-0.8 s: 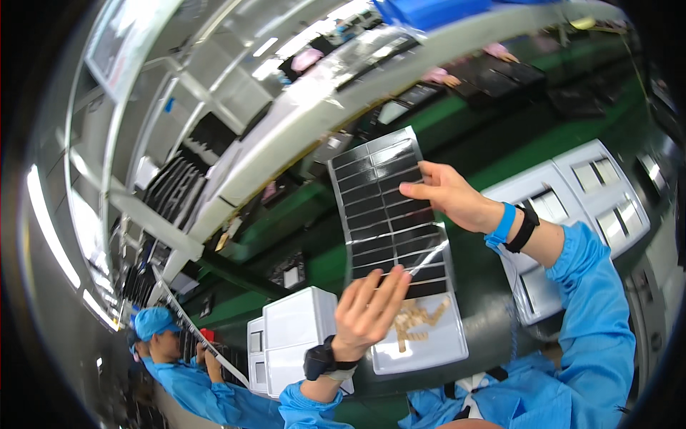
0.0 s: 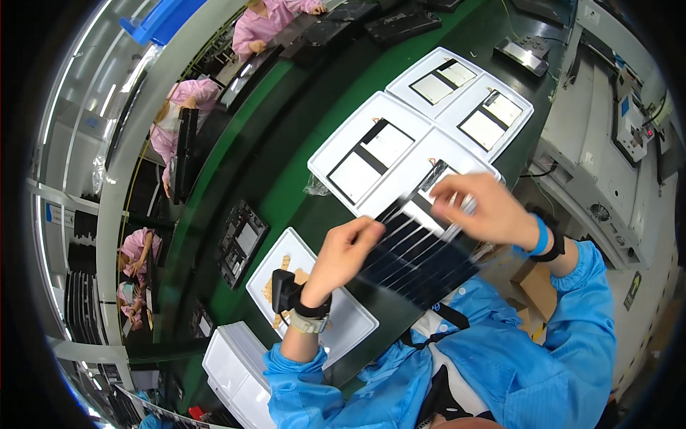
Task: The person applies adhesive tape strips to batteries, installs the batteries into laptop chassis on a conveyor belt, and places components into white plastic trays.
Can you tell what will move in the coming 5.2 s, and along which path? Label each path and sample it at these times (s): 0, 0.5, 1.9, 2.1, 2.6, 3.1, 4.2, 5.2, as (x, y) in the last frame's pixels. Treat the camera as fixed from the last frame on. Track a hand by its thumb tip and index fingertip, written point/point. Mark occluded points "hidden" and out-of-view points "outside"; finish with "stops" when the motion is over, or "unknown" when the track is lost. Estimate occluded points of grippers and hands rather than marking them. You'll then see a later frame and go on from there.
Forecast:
clear sheet of black tape strips: (416, 255) (387, 264) (427, 206) (427, 196) (423, 194) (415, 196) (396, 209) (404, 201)
black adhesive tape strip: hidden hidden hidden hidden (384, 152) (380, 151) (372, 131) (364, 124)
left hand: (376, 220)/(374, 228) (361, 201)/(350, 235) (391, 170)/(382, 162) (388, 164)/(377, 154) (388, 159)/(379, 154) (388, 159)/(372, 154) (387, 162)/(367, 138) (372, 181)/(353, 165)
right hand: (439, 207)/(437, 196) (387, 168)/(371, 142) (486, 76)/(480, 67) (487, 76)/(481, 67) (397, 140)/(388, 126) (397, 137)/(384, 124) (383, 121)/(377, 111) (418, 155)/(402, 133)

